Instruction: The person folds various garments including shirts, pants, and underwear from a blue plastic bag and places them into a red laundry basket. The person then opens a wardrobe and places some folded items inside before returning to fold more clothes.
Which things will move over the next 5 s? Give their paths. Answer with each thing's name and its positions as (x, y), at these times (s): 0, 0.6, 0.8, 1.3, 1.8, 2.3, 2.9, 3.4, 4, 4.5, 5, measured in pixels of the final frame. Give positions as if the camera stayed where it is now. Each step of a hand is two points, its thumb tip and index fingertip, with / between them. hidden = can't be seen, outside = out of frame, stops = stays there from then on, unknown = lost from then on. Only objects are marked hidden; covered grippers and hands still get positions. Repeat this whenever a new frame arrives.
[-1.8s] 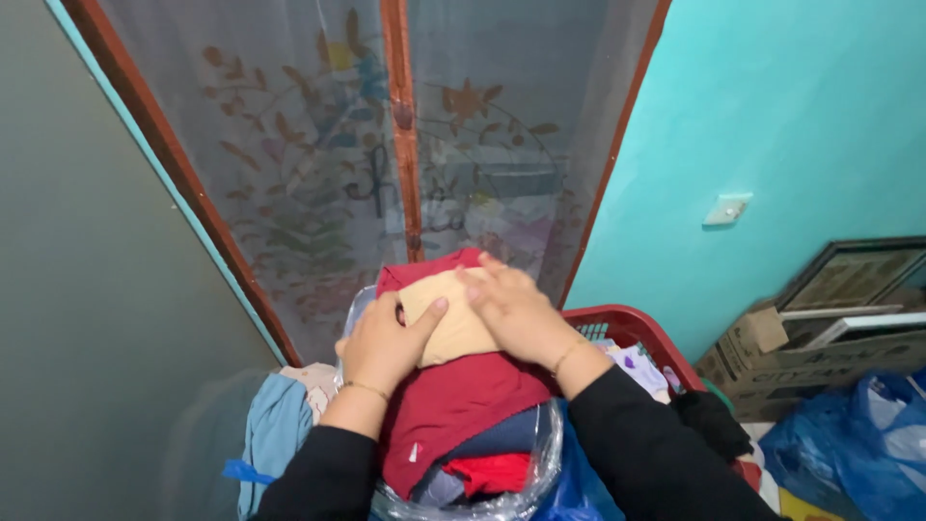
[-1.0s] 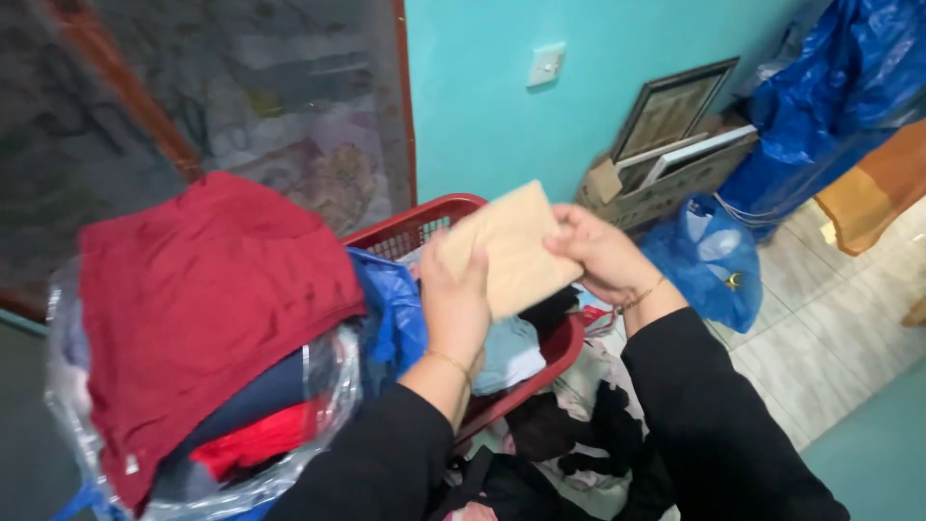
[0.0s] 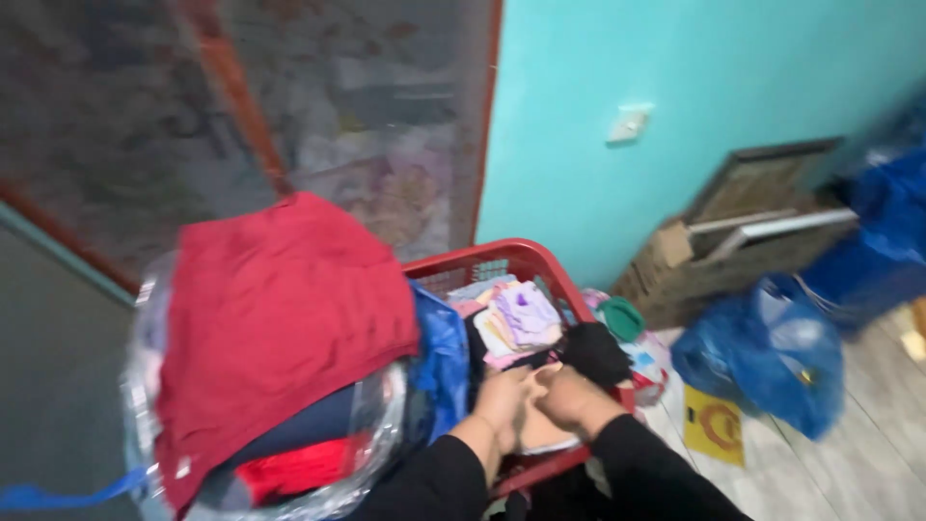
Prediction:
folded beige garment: (540, 424) (504, 403) stops
maroon underwear: (282, 326) (256, 284) (215, 284) (123, 323) (202, 300) (155, 318) outside outside (95, 308) (79, 296) (253, 274)
left hand: (527, 372)/(522, 366) (229, 420)/(204, 346) (115, 426)/(128, 370) outside (24, 257)/(47, 258) (128, 253)/(124, 246) outside outside (116, 429)/(77, 363) (65, 392)/(58, 353) (209, 261)/(196, 253)
right hand: (535, 400)/(532, 375) (389, 325)/(380, 299) (368, 272)/(361, 257) (378, 303)/(366, 258) (323, 211)/(337, 177) (295, 280)/(302, 253) (8, 54)/outside (101, 210)/(125, 163) (207, 420)/(196, 344) (254, 321)/(245, 299) (312, 209)/(332, 207)

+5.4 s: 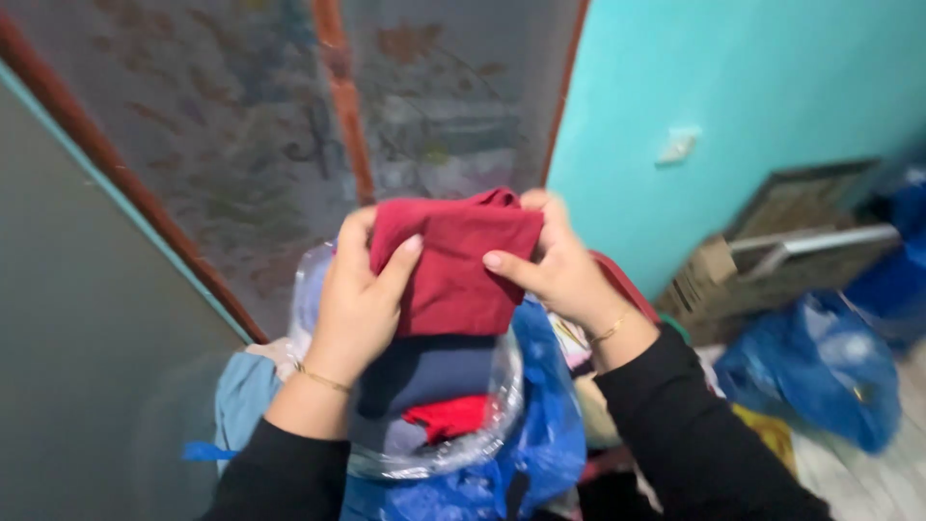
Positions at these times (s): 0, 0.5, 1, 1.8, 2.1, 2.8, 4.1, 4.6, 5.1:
maroon underwear: (456, 265) (655, 302) (610, 373) (479, 462) stops
navy ribbed top: (431, 370) (431, 370) (431, 370) (431, 370) (431, 370) (353, 313) (302, 373) (264, 380) (368, 391)
left hand: (404, 238)/(389, 214) (587, 308)/(535, 271) (579, 394)/(541, 387) (662, 292)/(627, 271) (427, 292)/(415, 261) (338, 392)/(331, 370) (316, 419)/(316, 364) (250, 412)/(222, 350) (217, 442)/(218, 386)
right hand: (490, 258)/(508, 206) (611, 324)/(594, 290) (579, 371)/(562, 372) (582, 314)/(570, 314) (476, 307)/(467, 269) (455, 297)/(451, 274) (339, 392)/(371, 317) (341, 325)/(339, 296) (551, 352)/(545, 343)

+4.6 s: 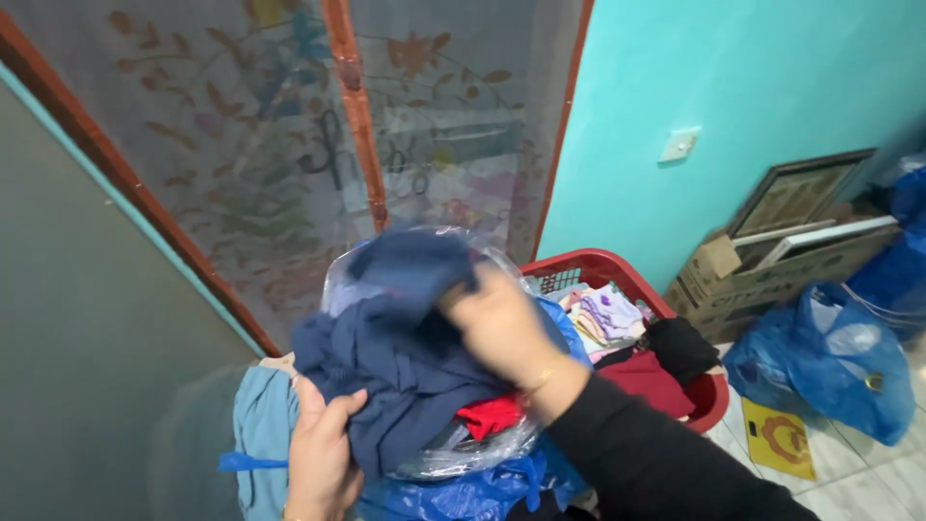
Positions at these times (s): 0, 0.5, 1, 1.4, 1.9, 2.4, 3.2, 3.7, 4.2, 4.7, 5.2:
navy ribbed top: (398, 355) (470, 377) (464, 385) (436, 398) (412, 414) (387, 399) (410, 365) (423, 368) (404, 356) (416, 339) (420, 343)
left hand: (360, 396)/(328, 337) (318, 429)/(313, 376) (338, 428)/(368, 370) (352, 348)/(357, 326) (325, 319)/(334, 300) (280, 284)/(266, 297) (265, 298)/(206, 268) (358, 370)/(345, 362) (314, 422)/(311, 410) (317, 354)/(325, 348) (297, 272)/(295, 274)
right hand: (445, 310)/(440, 282) (640, 346)/(631, 337) (595, 316)/(636, 263) (440, 453)/(446, 347) (446, 386)/(440, 311) (551, 253)/(543, 235) (544, 239)/(537, 218) (553, 372)/(550, 359) (631, 332)/(624, 310) (572, 323)/(563, 309) (536, 270)/(524, 234)

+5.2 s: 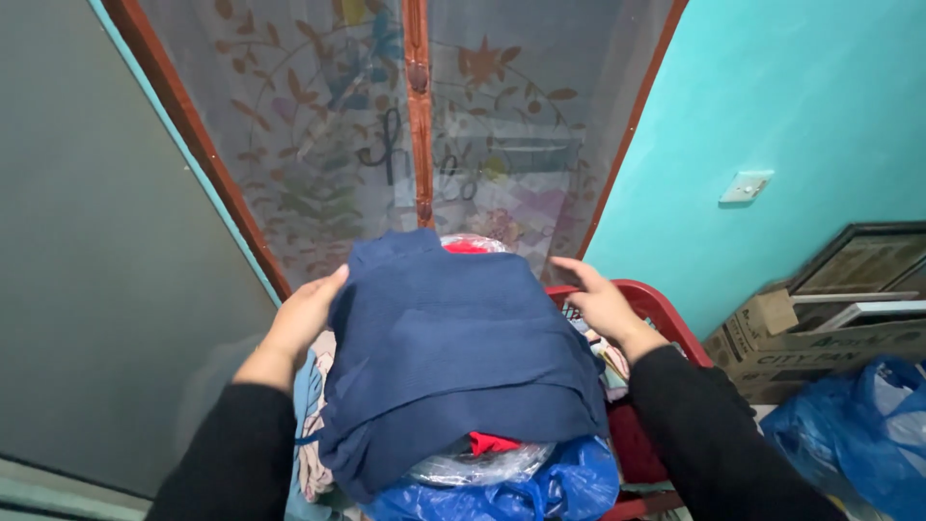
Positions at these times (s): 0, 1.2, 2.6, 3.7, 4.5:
navy ribbed top: (451, 355) (444, 389) (466, 365) (475, 371) (465, 372)
left hand: (341, 271)/(334, 274) (311, 398)/(321, 381) (450, 378)/(414, 378) (457, 406)/(445, 343) (504, 389)/(493, 333)
right hand: (569, 296)/(559, 259) (643, 366)/(621, 353) (622, 288)/(641, 268) (596, 380)/(565, 379) (572, 344)/(532, 309)

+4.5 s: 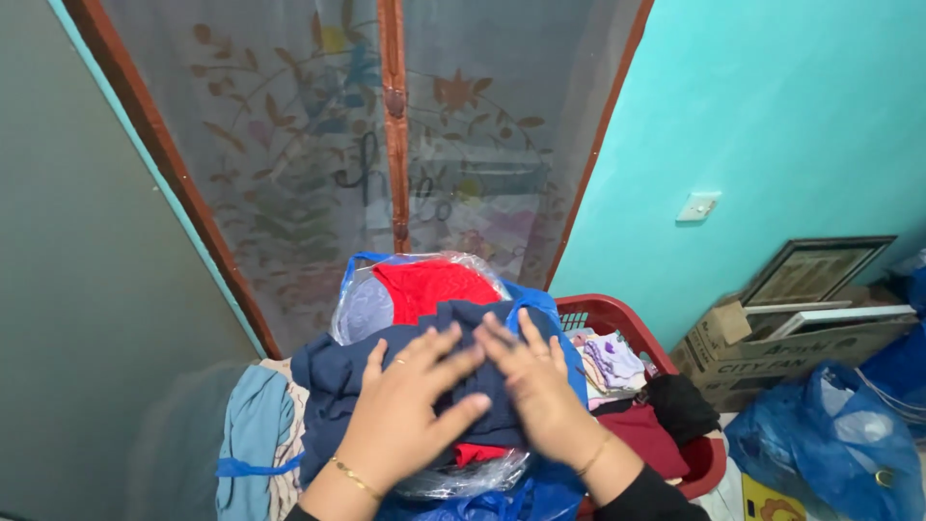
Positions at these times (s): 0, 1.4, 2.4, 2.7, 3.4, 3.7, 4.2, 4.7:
navy ribbed top: (441, 376) (448, 385) (453, 376) (457, 367) (449, 376) (467, 368) (560, 322) (464, 366)
left hand: (478, 396)/(472, 340) (449, 323)/(472, 301) (445, 354)/(443, 354) (483, 366)/(472, 345) (465, 333)/(476, 308) (460, 424)/(477, 339) (345, 306)/(365, 298) (363, 321)/(437, 314)
right hand: (548, 355)/(512, 318) (508, 382)/(511, 377) (522, 371)/(508, 350) (554, 329)/(554, 299) (539, 453)/(542, 444) (534, 349)/(515, 354) (688, 236)/(655, 219) (489, 283)/(455, 270)

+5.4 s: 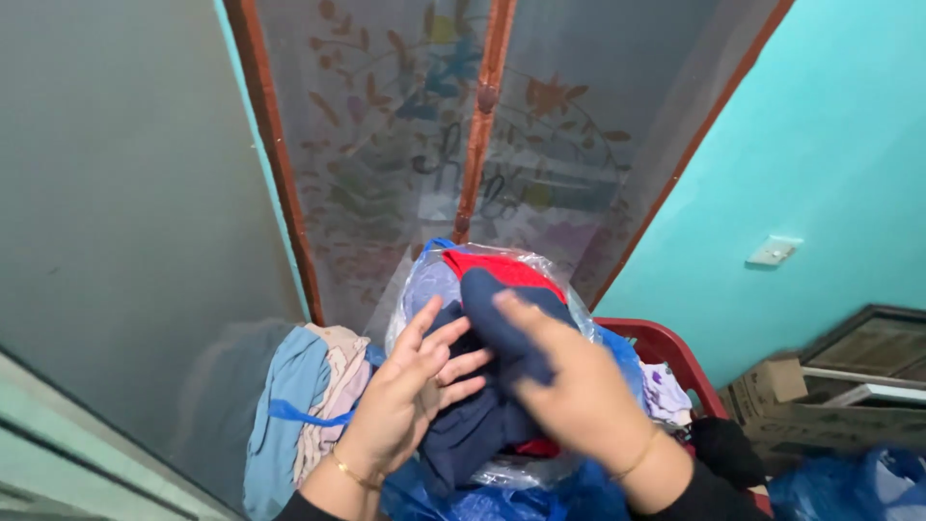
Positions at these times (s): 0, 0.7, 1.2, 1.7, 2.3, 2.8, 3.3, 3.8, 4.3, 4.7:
navy ribbed top: (499, 369) (502, 370) (542, 382) (526, 387) (502, 391) (544, 384) (485, 390) (460, 396) (459, 230) (510, 340)
left hand: (447, 357)/(438, 299) (545, 422)/(554, 363) (537, 409)/(556, 370) (528, 393)/(554, 380) (523, 402)/(550, 388) (531, 409)/(561, 389) (389, 330)/(453, 334) (339, 389)/(336, 359) (325, 203)/(495, 225) (431, 271)/(502, 282)
right hand: (516, 381)/(505, 299) (626, 404)/(613, 387) (634, 344)/(650, 305) (635, 376)/(638, 371) (572, 437)/(548, 450) (641, 374)/(619, 347) (506, 391)/(475, 350) (536, 354)/(536, 355) (538, 286)/(557, 254) (579, 437)/(546, 412)

